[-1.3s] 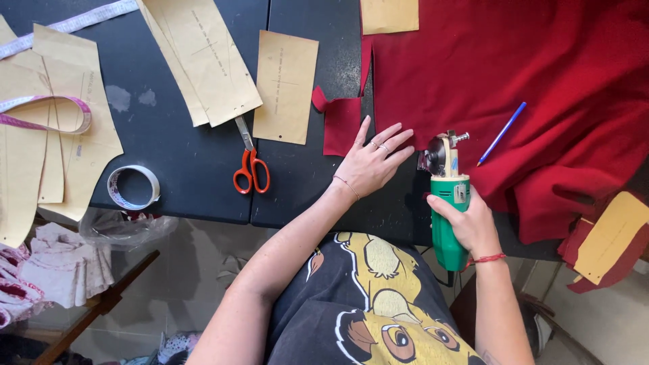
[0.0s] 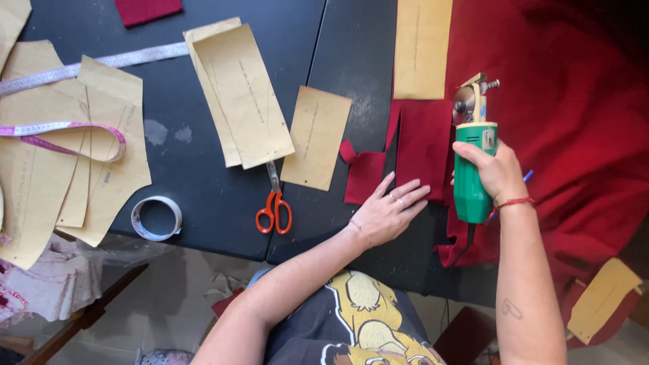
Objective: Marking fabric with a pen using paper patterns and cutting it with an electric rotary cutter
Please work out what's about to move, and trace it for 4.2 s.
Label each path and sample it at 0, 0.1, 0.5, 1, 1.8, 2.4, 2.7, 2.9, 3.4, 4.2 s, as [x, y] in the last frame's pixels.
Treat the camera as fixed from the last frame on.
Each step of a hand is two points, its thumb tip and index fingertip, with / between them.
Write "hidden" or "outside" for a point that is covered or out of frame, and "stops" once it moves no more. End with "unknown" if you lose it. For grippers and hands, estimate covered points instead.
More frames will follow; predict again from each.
green electric rotary cutter: [475, 152] [478, 145] [519, 114] [515, 92] [488, 89] [431, 88] [453, 182] [421, 229] [420, 244] [417, 214]
small red fabric scrap with thin tail: [365, 174] [365, 174] [365, 174] [365, 174] [365, 174] [365, 174] [364, 191] [368, 199] [358, 215] [358, 216]
left hand: [413, 211]/[427, 203] [414, 209]/[427, 198] [409, 207]/[428, 194] [419, 121]/[428, 97] [425, 159]/[433, 148] [403, 157]/[416, 144] [363, 166]/[370, 156] [358, 178]/[365, 161] [382, 161]/[380, 154] [370, 168]/[375, 166]
right hand: [439, 148]/[454, 150] [443, 141]/[457, 144] [523, 141]/[519, 114] [528, 121]/[517, 97] [500, 115]/[492, 91] [447, 118]/[434, 83] [427, 202]/[438, 185] [394, 244]/[409, 229] [398, 252]/[421, 243] [393, 219]/[417, 212]

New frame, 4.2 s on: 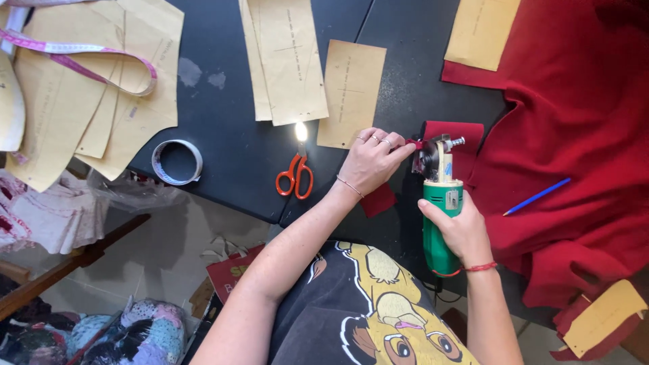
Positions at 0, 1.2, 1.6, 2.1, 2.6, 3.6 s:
green electric rotary cutter: [442, 203] [443, 224] [480, 245] [473, 298] outside [497, 221]
small red fabric scrap with thin tail: [378, 197] [300, 251] hidden hidden hidden hidden
cut red fabric rectangle: [456, 152] [456, 152] [456, 152] [447, 162] outside hidden
long tan paper pattern: [482, 31] [482, 31] [482, 31] [482, 31] [482, 31] outside
left hand: [404, 146]/[410, 146] [308, 210]/[308, 204] [107, 218]/[99, 213] [445, 151]/[450, 134] outside [451, 71]/[443, 21]
right hand: [417, 203]/[441, 201] [424, 232]/[440, 215] [452, 251]/[471, 236] [457, 298]/[477, 289] [475, 360]/[485, 358] [486, 221]/[490, 218]

